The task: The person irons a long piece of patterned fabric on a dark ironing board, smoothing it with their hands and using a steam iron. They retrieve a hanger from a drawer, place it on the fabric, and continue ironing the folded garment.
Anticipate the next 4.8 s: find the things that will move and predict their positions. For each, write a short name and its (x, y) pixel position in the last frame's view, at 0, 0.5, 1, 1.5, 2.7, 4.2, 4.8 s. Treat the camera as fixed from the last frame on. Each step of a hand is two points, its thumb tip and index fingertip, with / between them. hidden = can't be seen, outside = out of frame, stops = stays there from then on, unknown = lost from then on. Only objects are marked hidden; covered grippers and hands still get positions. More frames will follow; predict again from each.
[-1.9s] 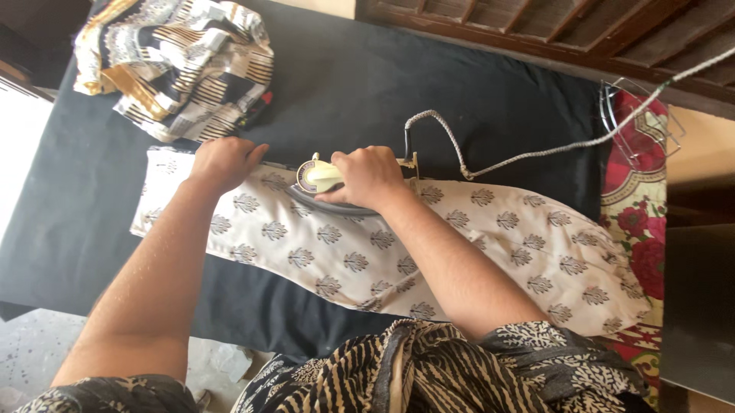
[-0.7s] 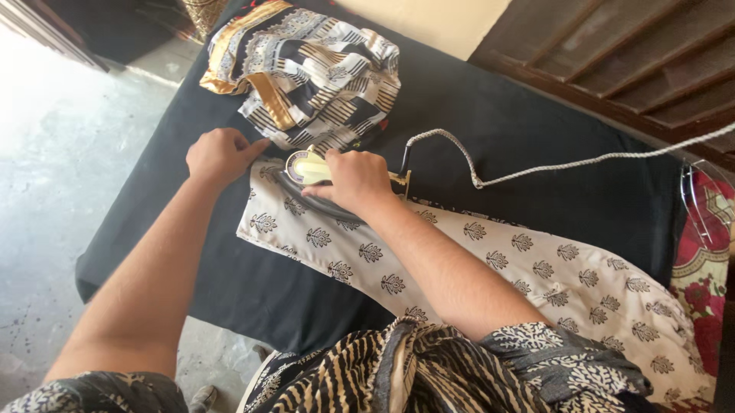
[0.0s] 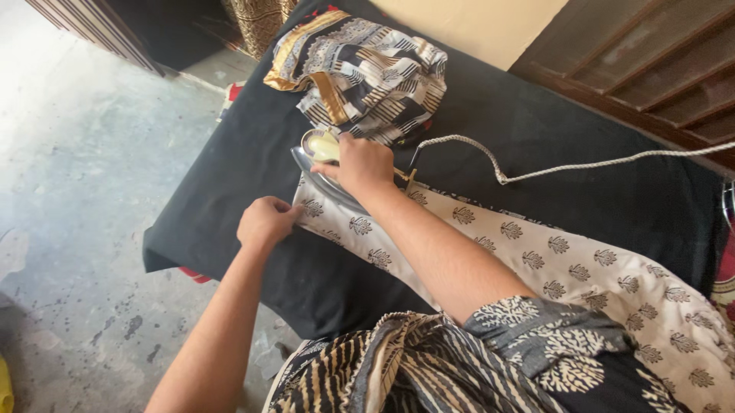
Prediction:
cream and steel iron: (342, 172) (369, 189) (413, 228) (322, 199) (302, 205) (419, 246) (432, 281)
left hand: (300, 210)/(290, 215) (284, 219)/(283, 218) (277, 215)/(276, 217) (269, 219)/(268, 220) (219, 226)/(208, 219) (271, 237)/(271, 218) (270, 237)/(272, 218)
right hand: (311, 171)/(347, 151) (342, 191)/(374, 169) (392, 235)/(419, 204) (294, 206)/(327, 177) (281, 221)/(307, 193) (398, 252)/(428, 226) (436, 281)/(438, 267)

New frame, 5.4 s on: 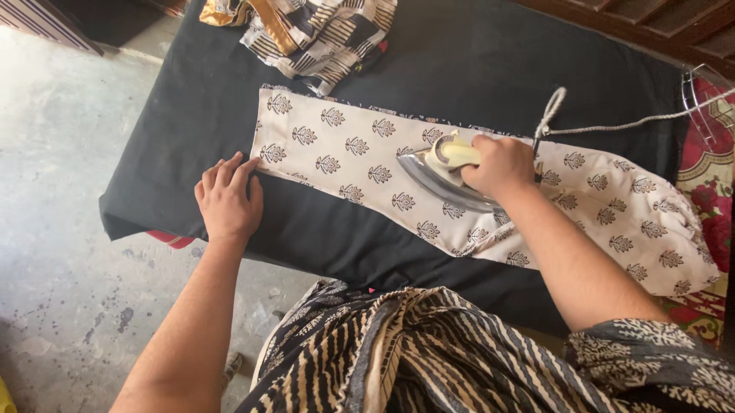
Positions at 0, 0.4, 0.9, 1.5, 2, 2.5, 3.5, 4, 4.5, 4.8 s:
cream and steel iron: (457, 172) (410, 203) (482, 176) (547, 187) (510, 157) (526, 195) (543, 118) (559, 105) (604, 236) (611, 294)
left hand: (254, 181)/(254, 161) (256, 175)/(256, 157) (259, 176)/(257, 157) (358, 155)/(345, 128) (393, 166)/(385, 129) stops
right hand: (468, 162)/(471, 151) (418, 201)/(419, 187) (493, 169)/(494, 155) (552, 181)/(558, 160) (526, 148)/(531, 143) (538, 184)/(538, 177) (558, 111)/(565, 102) (583, 99)/(592, 94) (631, 225)/(644, 225) (628, 283)/(640, 286)

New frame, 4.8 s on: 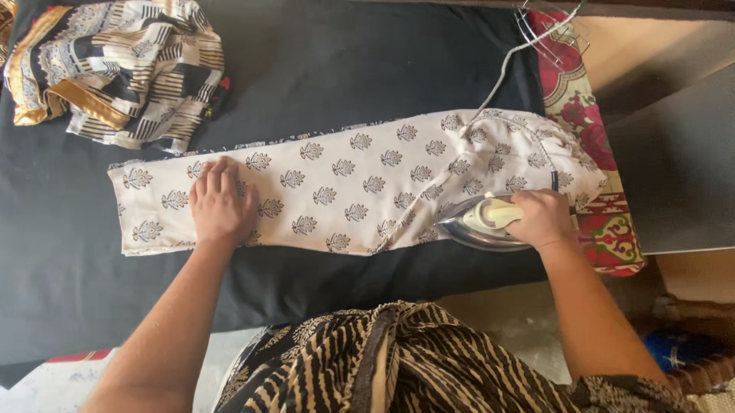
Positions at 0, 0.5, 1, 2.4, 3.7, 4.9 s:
cream and steel iron: (497, 220) (456, 224) (427, 232) (407, 234) (482, 185) (378, 108)
left hand: (254, 186)/(231, 161) (228, 191)/(193, 161) (136, 233)/(87, 240) (102, 240)/(104, 269) (95, 250)/(99, 270) (92, 249)/(97, 280)
right hand: (506, 205)/(515, 203) (465, 226)/(472, 220) (416, 235)/(436, 232) (392, 238)/(415, 236) (490, 179)/(500, 178) (365, 89)/(368, 87)

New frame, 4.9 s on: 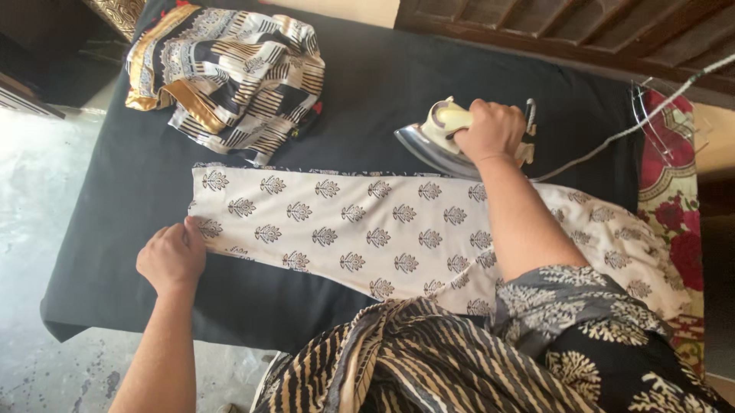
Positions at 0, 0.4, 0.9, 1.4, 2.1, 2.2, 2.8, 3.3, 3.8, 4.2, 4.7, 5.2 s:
cream and steel iron: (456, 139) (464, 98) (467, 117) stops
red cloth: (121, 328) (121, 328) (121, 328) (121, 328) (121, 328) (121, 328) (594, 361) (583, 350) (591, 369) (610, 378) (557, 306) (528, 245)
black ironing cover cloth: (362, 143) (362, 143) (362, 143) (362, 143) (362, 143) (362, 143) (362, 143) (362, 143) (362, 143) (362, 143) (301, 338) (281, 339)
left hand: (189, 219)/(185, 248) (187, 216)/(183, 245) (184, 215)/(182, 241) (190, 216)/(187, 238) (221, 295)/(161, 301) (235, 311)/(177, 314) (437, 412)/(401, 380) outside/(476, 398) outside/(501, 410) outside/(539, 412) (533, 356)/(530, 347) (512, 362)/(505, 323)
right hand: (468, 124)/(472, 122) (462, 85)/(482, 55) (436, 69)/(436, 65) (448, 122)/(453, 107) (495, 319)/(517, 298) (500, 348)/(523, 324) (585, 399)/(601, 397) (623, 390)/(632, 374) outside/(642, 399) outside outside (606, 358)/(648, 340)

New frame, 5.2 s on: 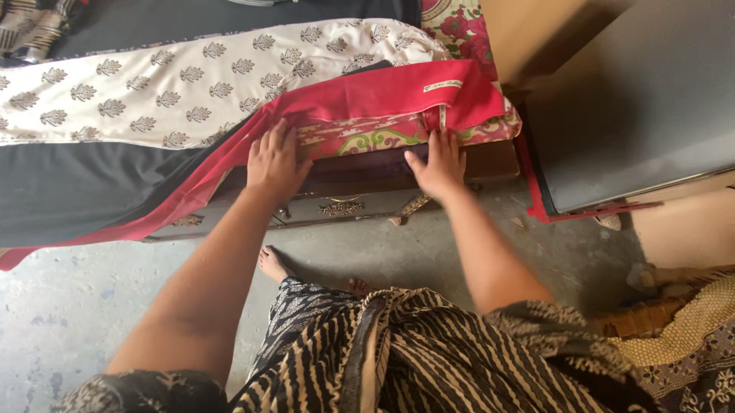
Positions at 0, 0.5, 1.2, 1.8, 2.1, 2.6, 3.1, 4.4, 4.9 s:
left hand: (311, 160)/(291, 124) (330, 234)/(331, 205) (325, 232)/(323, 194) (328, 241)/(327, 199) (333, 240)/(331, 198) (331, 238)/(334, 198) (326, 222)/(334, 196) (316, 244)/(325, 217) (297, 239)/(309, 219)
right hand: (408, 154)/(435, 128) (376, 234)/(358, 197) (354, 233)/(343, 193) (350, 238)/(345, 196) (351, 238)/(342, 198) (346, 236)/(344, 193) (348, 230)/(347, 191) (365, 239)/(360, 204) (374, 231)/(364, 220)

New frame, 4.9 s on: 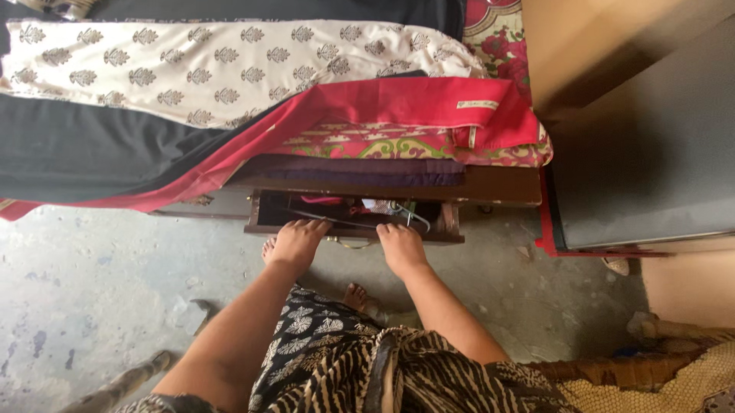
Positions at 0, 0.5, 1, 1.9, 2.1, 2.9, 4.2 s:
grey metal hanger: (367, 216) (367, 216) (367, 216) (355, 229) (363, 230) (365, 222) (360, 226)
brown wooden drawer: (354, 221) (353, 240) stops
left hand: (313, 238)/(328, 219) (308, 288)/(328, 260) (321, 252)/(314, 211) (309, 249)/(307, 242) (309, 250)/(293, 230) (297, 232)/(290, 231) (270, 241)/(261, 251)
right hand: (391, 239)/(382, 226) (394, 279)/(382, 267) (388, 255)/(400, 229) (398, 247)/(394, 234) (403, 246)/(400, 234) (402, 237)/(401, 237) (423, 222)/(418, 223)

